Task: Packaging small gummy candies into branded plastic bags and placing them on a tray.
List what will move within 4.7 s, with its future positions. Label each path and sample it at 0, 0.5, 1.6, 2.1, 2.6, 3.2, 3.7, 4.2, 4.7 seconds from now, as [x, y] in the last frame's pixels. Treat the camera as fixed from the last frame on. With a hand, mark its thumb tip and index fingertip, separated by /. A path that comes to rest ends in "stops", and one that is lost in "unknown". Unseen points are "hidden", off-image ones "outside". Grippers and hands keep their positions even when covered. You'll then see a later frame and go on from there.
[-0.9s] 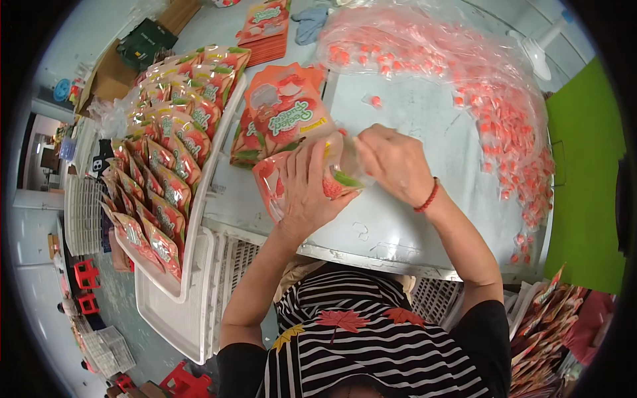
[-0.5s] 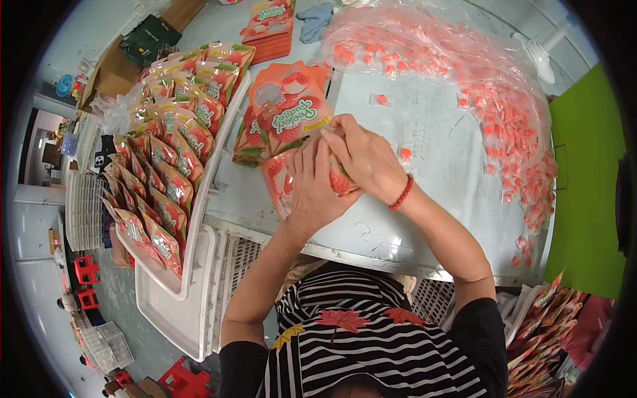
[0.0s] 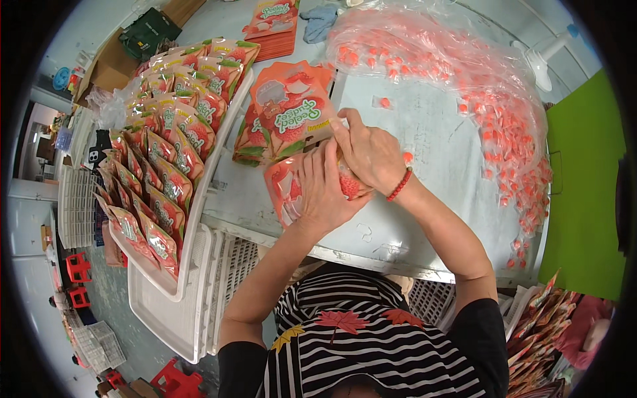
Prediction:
open peach-print candy pouch: [311, 179] [313, 174] [234, 188] [247, 191] [279, 178] [325, 159] [322, 168] [330, 170] [326, 172]
handful of wrapped pink gummies: hidden hidden [384, 166] [386, 166] [380, 144] [376, 122] [348, 139] [357, 137] hidden
left hand: [369, 188]/[335, 137] [369, 187]/[321, 126] [275, 209]/[199, 179] [274, 213]/[218, 186] [323, 204]/[240, 159] [377, 175]/[319, 124] [372, 173]/[316, 124] [383, 185]/[344, 132] [380, 189]/[350, 146]
right hand: [335, 132]/[344, 123] [325, 140]/[329, 126] [314, 176]/[310, 162] [386, 204]/[411, 158] [349, 157]/[357, 143] [392, 87]/[381, 95] [358, 136]/[354, 135] [390, 139]/[374, 139] [392, 153]/[386, 138]

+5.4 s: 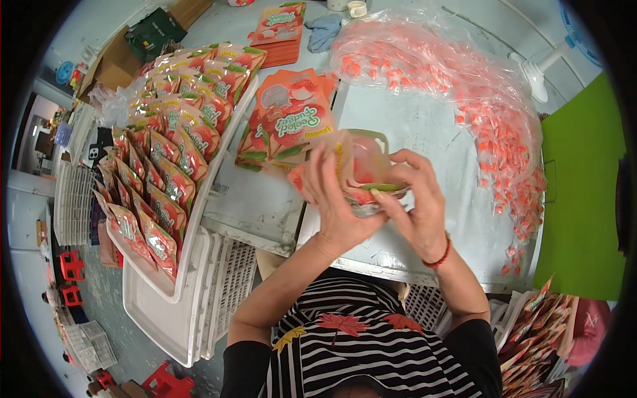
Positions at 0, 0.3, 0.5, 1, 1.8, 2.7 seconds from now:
open peach-print candy pouch: [348, 172] [337, 182] [363, 188] [383, 249] [381, 214] [351, 221]
loose pile of empty peach-print pouches: [289, 116] [289, 116] [289, 116] [289, 116] [287, 113] [275, 132]
left hand: [391, 200]/[329, 149] [390, 200]/[331, 144] [366, 216]/[322, 139] [365, 226]/[374, 219] [305, 142]/[302, 130] [335, 213]/[340, 202]
right hand: [375, 200]/[384, 177] [377, 201]/[384, 187] [408, 229]/[403, 215] [402, 264]/[401, 250] [411, 235]/[413, 219] [380, 226]/[392, 203]

